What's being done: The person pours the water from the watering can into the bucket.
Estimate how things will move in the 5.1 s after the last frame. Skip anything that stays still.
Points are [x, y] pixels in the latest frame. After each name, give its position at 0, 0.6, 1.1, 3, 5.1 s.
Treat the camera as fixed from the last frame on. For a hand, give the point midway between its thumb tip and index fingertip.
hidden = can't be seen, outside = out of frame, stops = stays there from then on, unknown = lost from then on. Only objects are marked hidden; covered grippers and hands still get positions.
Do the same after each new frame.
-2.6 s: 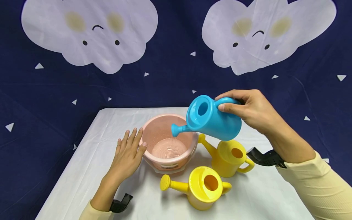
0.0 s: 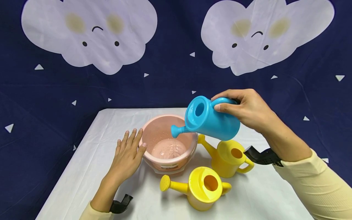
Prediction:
blue watering can: [212, 119] [211, 118] [210, 120] [205, 119] [207, 119]
right hand: [213, 104] [211, 104] [209, 105] [201, 105] [204, 104]

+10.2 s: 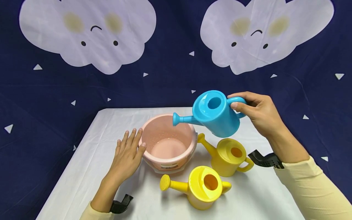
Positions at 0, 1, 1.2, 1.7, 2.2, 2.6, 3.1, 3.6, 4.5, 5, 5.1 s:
blue watering can: [217, 114] [225, 109] [226, 109] [229, 110] [229, 112] [230, 113] [230, 116] [229, 121] [229, 125] stops
right hand: [231, 102] [244, 99] [246, 99] [248, 102] [248, 104] [248, 106] [247, 110] [246, 116] [244, 122] [242, 124] [242, 124]

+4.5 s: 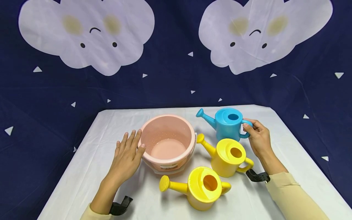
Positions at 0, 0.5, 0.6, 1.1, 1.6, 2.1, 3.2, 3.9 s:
blue watering can: [228, 125] [227, 126] [226, 126] [225, 127] [223, 129] [224, 129] [222, 130] [221, 130]
right hand: [244, 122] [242, 124] [241, 124] [240, 125] [237, 126] [238, 128] [236, 132] [235, 133]

